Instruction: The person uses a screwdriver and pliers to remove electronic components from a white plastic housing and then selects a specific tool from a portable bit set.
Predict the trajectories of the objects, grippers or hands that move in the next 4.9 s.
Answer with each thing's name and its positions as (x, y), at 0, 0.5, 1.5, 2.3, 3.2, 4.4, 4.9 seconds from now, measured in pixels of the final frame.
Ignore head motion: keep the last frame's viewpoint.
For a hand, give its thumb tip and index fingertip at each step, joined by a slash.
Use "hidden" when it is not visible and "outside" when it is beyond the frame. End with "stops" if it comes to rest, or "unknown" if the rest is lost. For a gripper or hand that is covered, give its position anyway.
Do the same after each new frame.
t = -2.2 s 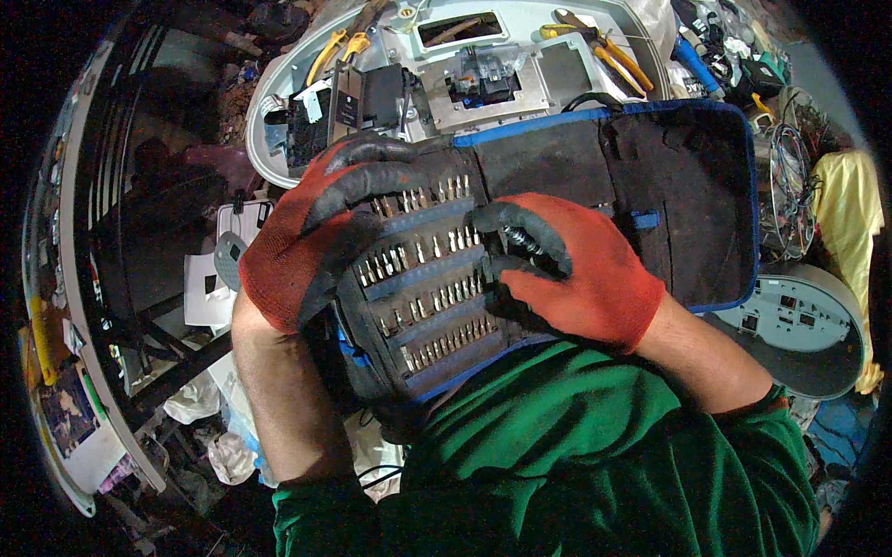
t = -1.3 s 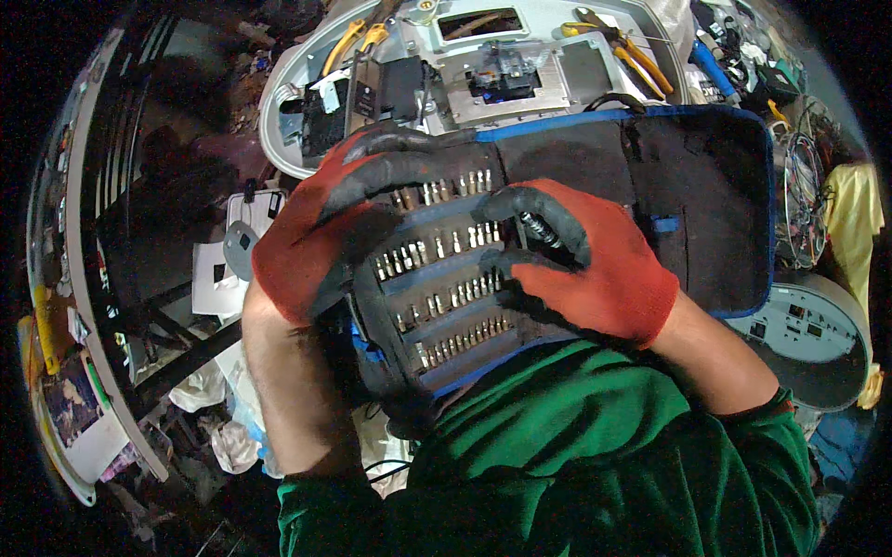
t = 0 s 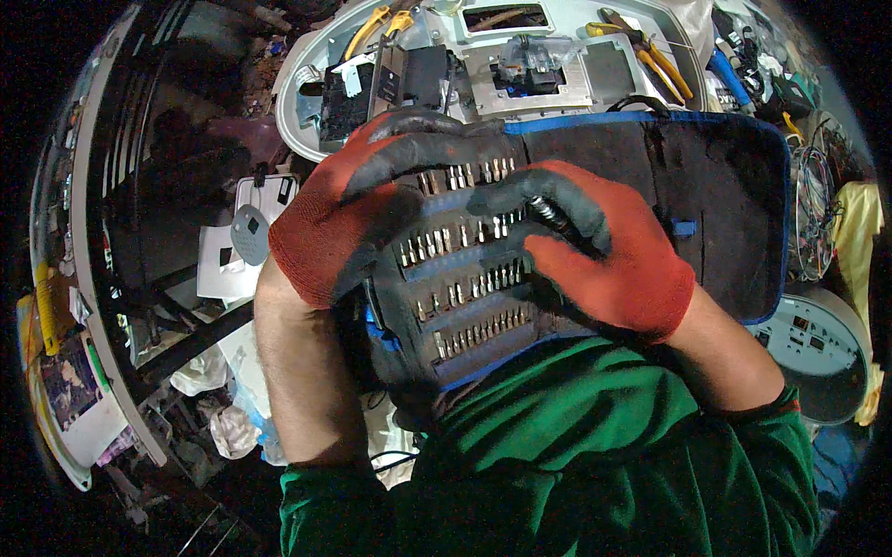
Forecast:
black bit case with blue trim: (551, 244) (556, 250) (553, 249) (553, 249) (553, 249) (539, 248) (529, 282)
blue and black screwdriver: (560, 221) (552, 284) (532, 268) (534, 292) (510, 332) (659, 86) (695, 148)
small metal screwdriver bit: hidden hidden hidden hidden (433, 290) (608, 30) (657, 101)
left hand: (401, 200)/(420, 144) (414, 202)/(437, 151) (464, 341)/(442, 282) (434, 325)/(412, 279) (383, 309)/(382, 269) (336, 257)/(278, 225) (291, 317)/(285, 289)
right hand: (532, 248)/(516, 196) (519, 318)/(509, 240) (506, 291)/(491, 258) (487, 316)/(459, 265) (542, 379)/(507, 291) (670, 133)/(678, 63) (723, 234)/(728, 146)

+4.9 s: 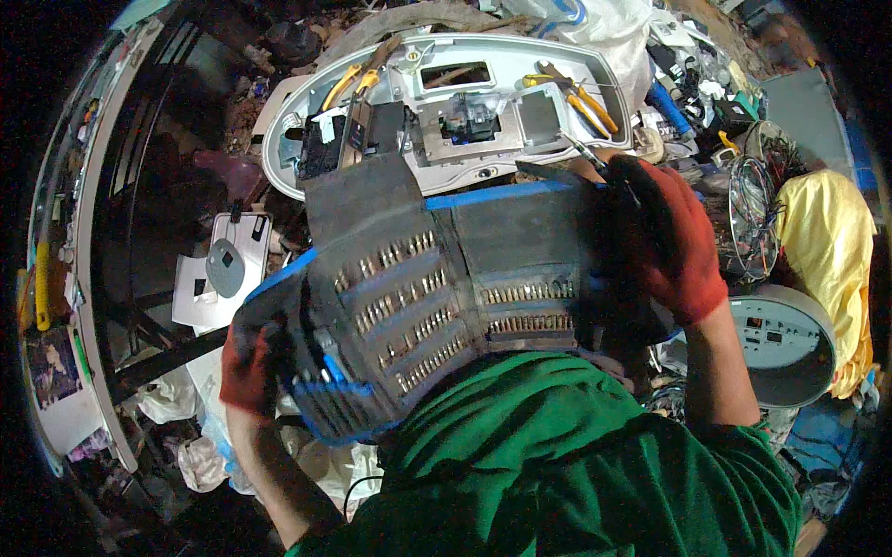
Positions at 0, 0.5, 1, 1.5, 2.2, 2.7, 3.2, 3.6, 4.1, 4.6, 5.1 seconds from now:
black bit case with blue trim: (467, 292) (474, 272) stops
blue and black screwdriver: (602, 168) (523, 108) (478, 125) (469, 119) hidden hidden hidden hidden hidden hidden (459, 133)
left hand: (266, 329)/(261, 307) (373, 110)/(381, 83) (419, 131)/(432, 123) (428, 135)/(437, 127) (417, 128)/(421, 117) (428, 131)/(437, 120) (430, 121)/(428, 99) (424, 135)/(418, 112) (464, 139)/(455, 114) (448, 152)/(447, 119) (442, 151)/(443, 123)
right hand: (638, 239)/(627, 161) (556, 126)/(522, 69) (494, 134)/(472, 115) (475, 120)/(466, 111) (445, 134)/(418, 130) (437, 130)/(449, 108) (441, 131)/(413, 104) (440, 131)/(399, 115) (470, 123)/(456, 79) (464, 140)/(432, 103) (477, 137)/(449, 108)

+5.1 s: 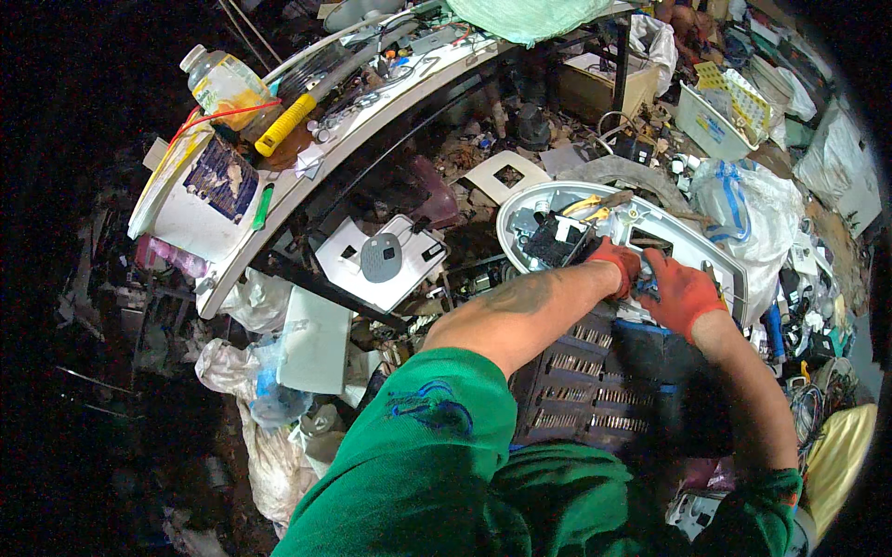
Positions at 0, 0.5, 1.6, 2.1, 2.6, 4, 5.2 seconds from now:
black bit case with blue trim: (602, 383) (602, 383) (592, 386) (595, 400) (598, 384) (592, 381) (616, 372)
blue and black screwdriver: (647, 290) hidden (701, 381) (706, 419) (697, 406) (706, 401) hidden
small metal screwdriver bit: hidden hidden (676, 349) (677, 386) (669, 368) (674, 364) hidden
left hand: (619, 292)/(628, 272) (621, 291)/(621, 267) (615, 256)/(614, 243) (654, 256)/(656, 246) (706, 268)/(706, 264) (666, 263)/(666, 251) (304, 274)/(285, 262)
right hand: (656, 299)/(649, 269) (644, 287)/(643, 257) (711, 430)/(726, 402) (715, 459)/(729, 437) (715, 450)/(718, 430) (721, 440)/(733, 419) (717, 434)/(735, 411)

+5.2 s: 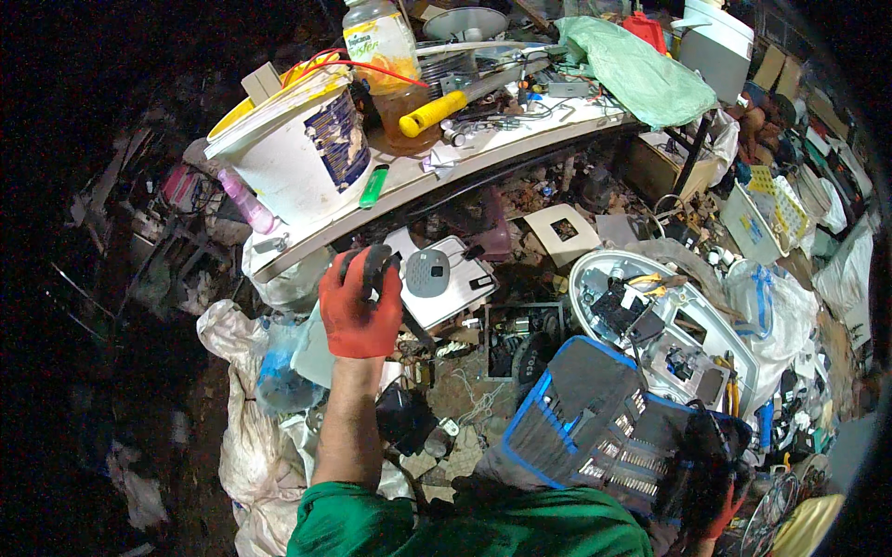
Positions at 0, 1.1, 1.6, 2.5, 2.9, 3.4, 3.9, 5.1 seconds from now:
blue and black screwdriver: hidden hidden hidden (717, 443) (718, 451) (720, 463) (717, 456) (744, 470)
small metal screwdriver bit: hidden hidden hidden hidden hidden hidden (698, 418) (718, 425)
left hand: (399, 275)/(384, 255) (376, 235)/(354, 195) (371, 205)/(357, 189) (438, 201)/(429, 152) (433, 176)/(419, 150) (423, 162)/(407, 149) (406, 160)/(388, 137) (365, 324)/(386, 321)
right hand: (704, 502)/(723, 483) (703, 490)/(718, 472) (708, 497)/(727, 480) (702, 498)/(725, 482) (702, 498)/(725, 481) (707, 498)/(727, 483) (719, 490)/(734, 473) (755, 503)/(762, 487)

